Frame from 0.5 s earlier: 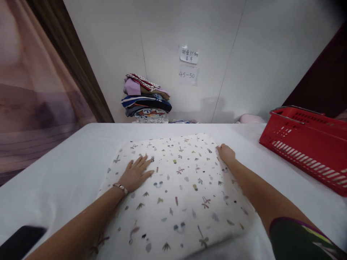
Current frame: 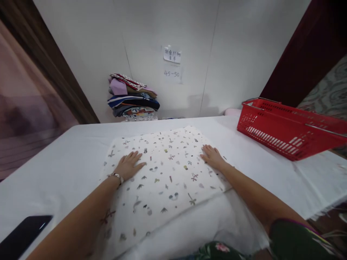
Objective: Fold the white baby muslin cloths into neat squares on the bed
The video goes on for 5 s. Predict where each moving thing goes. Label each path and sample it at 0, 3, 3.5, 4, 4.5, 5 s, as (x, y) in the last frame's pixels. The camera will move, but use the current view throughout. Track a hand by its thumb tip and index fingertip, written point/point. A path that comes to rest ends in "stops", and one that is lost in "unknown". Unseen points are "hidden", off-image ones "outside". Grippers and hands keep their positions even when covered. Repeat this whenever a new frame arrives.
left hand: (143, 163)/(141, 155) outside unknown

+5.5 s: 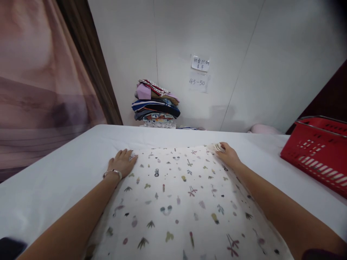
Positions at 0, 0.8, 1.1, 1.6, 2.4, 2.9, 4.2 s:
white patterned muslin cloth: (175, 200) (174, 201) (175, 200) (175, 201) (174, 199) (174, 199) (183, 208)
right hand: (218, 152)/(219, 144) (221, 146)/(220, 142) (218, 147)/(219, 143) (216, 147)/(218, 144) (217, 148)/(219, 149) (218, 147)/(220, 148) (205, 150)/(205, 143)

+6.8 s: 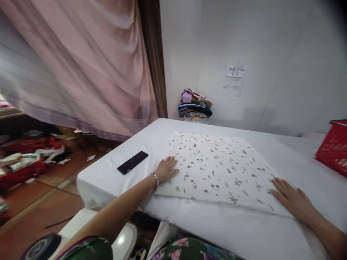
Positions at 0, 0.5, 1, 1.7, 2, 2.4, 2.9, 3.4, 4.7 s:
left hand: (177, 170)/(177, 161) (163, 184)/(160, 174) (162, 178)/(158, 173) (181, 136)/(178, 135) (179, 134)/(176, 132) (184, 135)/(179, 131) (188, 135)/(188, 133) (192, 134)/(192, 134) (199, 137)/(199, 135)
right hand: (273, 193)/(271, 182) (255, 197)/(251, 180) (232, 194)/(227, 176) (198, 185)/(193, 169) (197, 185)/(193, 168) (197, 185)/(194, 167) (208, 148)/(204, 144) (212, 135)/(210, 136) (211, 134)/(211, 134)

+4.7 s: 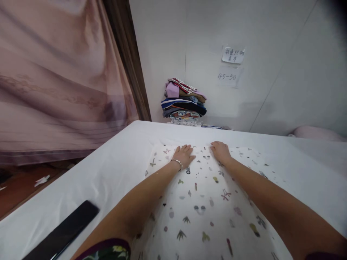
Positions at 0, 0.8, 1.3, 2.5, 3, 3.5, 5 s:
white patterned muslin cloth: (208, 201) (216, 203) (216, 203) (216, 203) (226, 213) (219, 211) (239, 201)
left hand: (194, 155)/(193, 149) (194, 155)/(192, 147) (194, 153)/(192, 146) outside outside outside (149, 230)/(152, 213)
right hand: (212, 147)/(210, 145) (217, 151)/(219, 145) (237, 157)/(236, 150) outside outside outside outside/(196, 233)

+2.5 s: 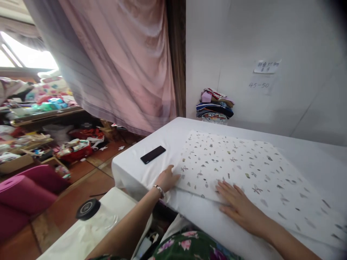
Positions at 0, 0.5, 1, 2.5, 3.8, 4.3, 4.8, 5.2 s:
white patterned muslin cloth: (233, 165) (231, 167) (226, 164) (241, 166) (231, 156) (260, 176) (270, 178) (262, 179)
left hand: (179, 175)/(174, 166) (175, 176)/(174, 169) (178, 171)/(175, 167) (190, 153)/(190, 151) unknown
right hand: (222, 208)/(216, 187) (212, 206)/(207, 189) (212, 205)/(207, 186) (212, 164)/(210, 161) (219, 161)/(211, 162) (335, 208)/(322, 198) outside/(330, 213) outside/(337, 219)

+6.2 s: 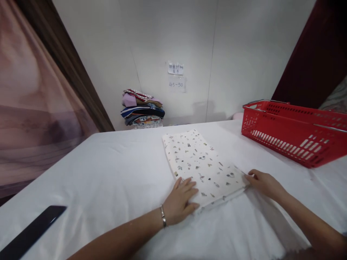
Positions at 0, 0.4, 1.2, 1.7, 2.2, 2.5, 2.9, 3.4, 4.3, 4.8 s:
left hand: (198, 206)/(200, 192) (199, 234)/(202, 202) (176, 147)/(172, 143) (174, 146)/(170, 142) (167, 141)/(164, 139) (167, 137)/(163, 138) (166, 138)/(163, 138) (164, 139)/(163, 139) (182, 204)/(194, 197) (190, 204)/(202, 197)
right hand: (246, 177)/(249, 181) (239, 174)/(240, 173) (218, 174)/(218, 163) (206, 142)/(207, 142) (202, 139)/(204, 140) (197, 135)/(200, 138) (196, 135)/(199, 135) (188, 139)/(189, 135) (242, 175)/(242, 172) (240, 171)/(244, 179)

